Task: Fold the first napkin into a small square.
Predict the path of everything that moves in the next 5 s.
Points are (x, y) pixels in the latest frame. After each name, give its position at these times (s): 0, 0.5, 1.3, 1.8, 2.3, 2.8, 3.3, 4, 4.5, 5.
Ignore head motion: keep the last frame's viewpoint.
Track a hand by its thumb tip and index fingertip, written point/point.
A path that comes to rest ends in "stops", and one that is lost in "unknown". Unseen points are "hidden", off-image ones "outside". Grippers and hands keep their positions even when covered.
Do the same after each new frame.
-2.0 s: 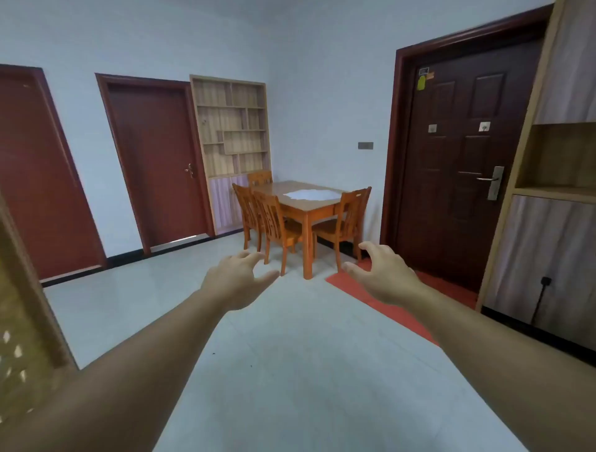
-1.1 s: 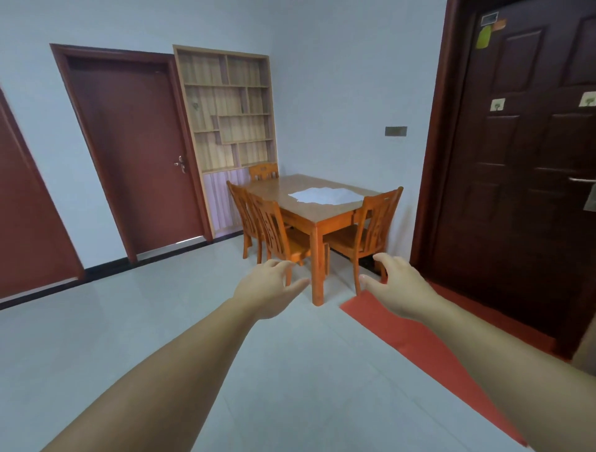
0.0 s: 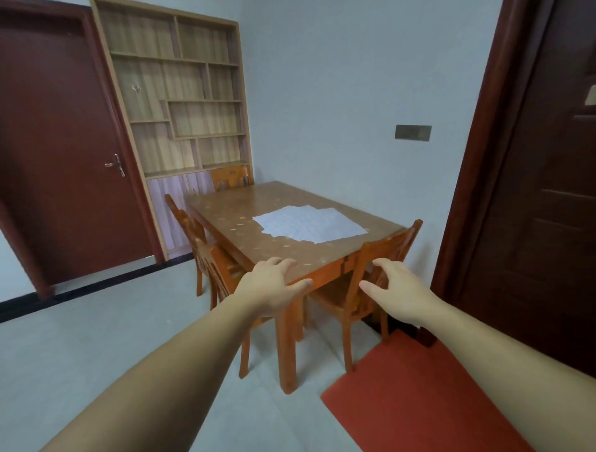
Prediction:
white checked napkin: (328, 227) (328, 227) (328, 227) (328, 227) (325, 225) (330, 221) (338, 228) (341, 232) (335, 239) (334, 244)
left hand: (313, 276)/(296, 259) (342, 210)/(327, 202) (336, 206)/(328, 206) (335, 230)/(326, 230) (339, 234)/(330, 233) (333, 225)/(334, 228) (329, 226)/(328, 227) (324, 224)/(322, 224) (318, 222)/(312, 231) (319, 235)/(308, 235)
right hand: (359, 278)/(371, 257) (372, 202)/(377, 194) (354, 201)/(357, 199) (348, 228)/(345, 224) (350, 230)/(347, 231) (350, 224)/(347, 222) (364, 221)/(364, 223) (358, 208)/(359, 213) (353, 210)/(352, 216) (357, 229)/(359, 232)

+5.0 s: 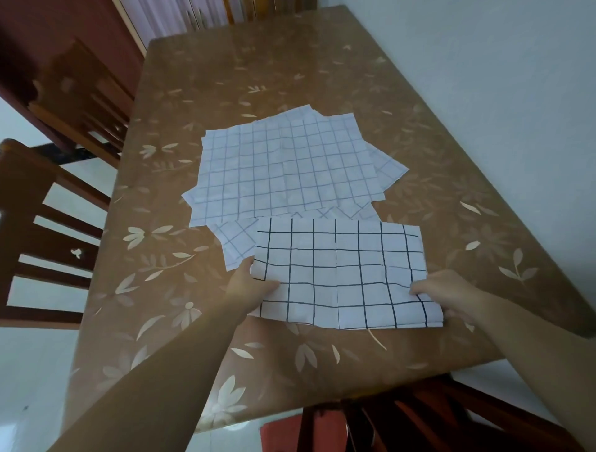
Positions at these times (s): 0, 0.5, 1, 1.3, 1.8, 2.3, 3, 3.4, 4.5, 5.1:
white checked napkin: (343, 273) (344, 274) (343, 273) (343, 273) (344, 268) (343, 271) (342, 272) (340, 273) (354, 264) (320, 282)
left hand: (279, 280)/(261, 258) (275, 287)/(258, 257) (350, 301)/(344, 269) (351, 305)/(342, 270) (345, 303)/(339, 269) (348, 303)/(336, 266) (312, 305)/(301, 269) (312, 305)/(301, 269) (349, 275)/(343, 290) (266, 240)/(264, 244)
right hand: (410, 295)/(416, 295) (420, 298)/(423, 302) (416, 296)/(429, 299) (422, 290)/(436, 296) (343, 307)/(344, 281) (364, 307)/(372, 279) (324, 310)/(331, 279) (423, 325)/(432, 297) (446, 215)/(454, 200) (368, 244)/(360, 242)

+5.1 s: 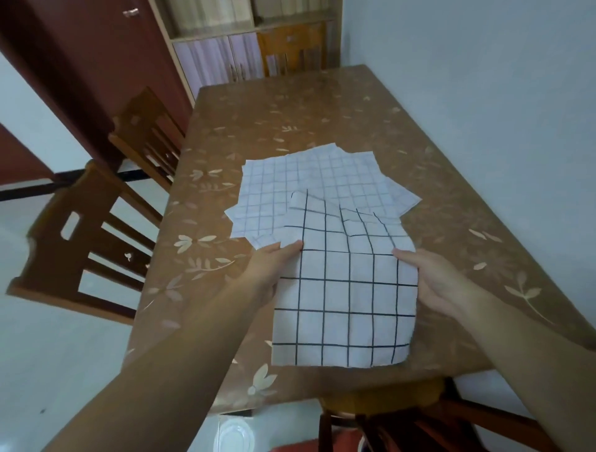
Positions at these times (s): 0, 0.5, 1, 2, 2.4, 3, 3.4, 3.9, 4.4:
white checked napkin: (346, 284) (340, 283) (327, 262) (297, 267) (312, 272) (308, 259) (317, 257) (326, 256) (325, 268)
left hand: (307, 243)/(301, 249) (288, 271)/(284, 251) (305, 236)/(298, 242) (288, 231)/(288, 232) (297, 222)/(303, 233) (284, 227)/(291, 232) (290, 232)/(290, 243) (295, 237)/(297, 248) (302, 251)/(285, 225)
right hand: (388, 252)/(381, 252) (388, 264)/(393, 235) (377, 260)/(374, 229) (310, 231)/(313, 231) (303, 223)/(308, 223) (352, 227)/(360, 235) (355, 240)/(348, 245) (360, 241)/(357, 247) (361, 239)/(361, 236)

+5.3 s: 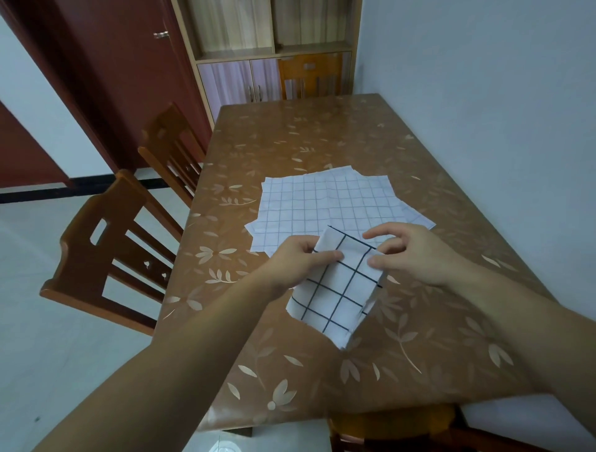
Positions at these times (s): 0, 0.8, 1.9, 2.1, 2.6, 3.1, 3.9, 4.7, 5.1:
white checked napkin: (337, 287) (365, 287) (346, 274) (350, 282) (349, 294) (367, 276) (354, 257) (365, 272) (390, 331)
left hand: (342, 253)/(344, 255) (342, 250)/(336, 253) (335, 241)/(335, 238) (337, 243)/(337, 240) (351, 249)/(350, 253) (333, 273)/(324, 279) (307, 233)/(317, 232) (333, 269)/(324, 283) (348, 360)/(355, 339)
right hand: (367, 260)/(362, 239) (380, 244)/(379, 244) (367, 255)/(362, 237) (364, 251)/(360, 255) (344, 245)/(340, 244) (371, 208)/(368, 215) (395, 231)/(394, 237) (409, 276)/(418, 295) (446, 347)/(427, 343)

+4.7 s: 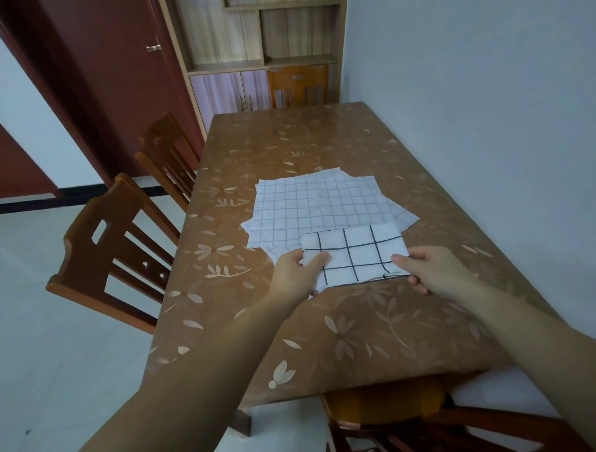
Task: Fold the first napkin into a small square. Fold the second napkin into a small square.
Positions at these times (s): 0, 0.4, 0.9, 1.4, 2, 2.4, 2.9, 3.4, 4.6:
white checked napkin: (355, 254) (379, 311) (394, 329) stops
left hand: (326, 252)/(318, 266) (342, 338)/(348, 319) (349, 319)/(343, 319) (297, 263)/(293, 250) (239, 247)/(246, 230) (184, 315)/(206, 286) (100, 292)/(130, 261) (110, 214)/(134, 194) (245, 205)/(266, 196)
right hand: (393, 255)/(402, 272) (429, 321)/(413, 319) (441, 324)/(443, 325) (355, 270)/(355, 259) (285, 266)/(308, 248) (230, 344)/(271, 320) (133, 325)/(195, 311) (120, 234)/(158, 235) (244, 224)/(266, 224)

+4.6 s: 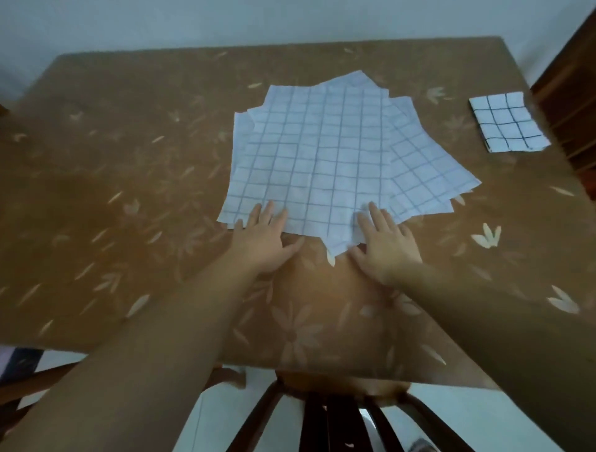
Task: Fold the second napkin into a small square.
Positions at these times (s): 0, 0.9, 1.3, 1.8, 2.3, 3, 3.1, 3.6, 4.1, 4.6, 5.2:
white checked napkin: (315, 158) (325, 178) (359, 207) (380, 256) (393, 281) (375, 286) (374, 277) (365, 289) (355, 283) stops
left hand: (303, 237)/(284, 205) (309, 255)/(294, 227) (307, 280)/(305, 283) (343, 338)/(311, 356) (328, 323)/(314, 320) (301, 331)/(296, 306) (297, 320)/(290, 294) (289, 316)/(286, 315) (273, 303)/(274, 300) (296, 332)/(262, 279) (297, 307)/(277, 274)
right hand: (350, 242)/(359, 209) (382, 240)/(381, 249) (456, 285)/(454, 300) (531, 372)/(542, 381) (528, 303)/(511, 296) (476, 317)/(474, 312) (479, 302)/(480, 302) (454, 302)/(457, 312) (437, 298)/(441, 311) (436, 300)/(440, 310) (440, 297)/(449, 310)

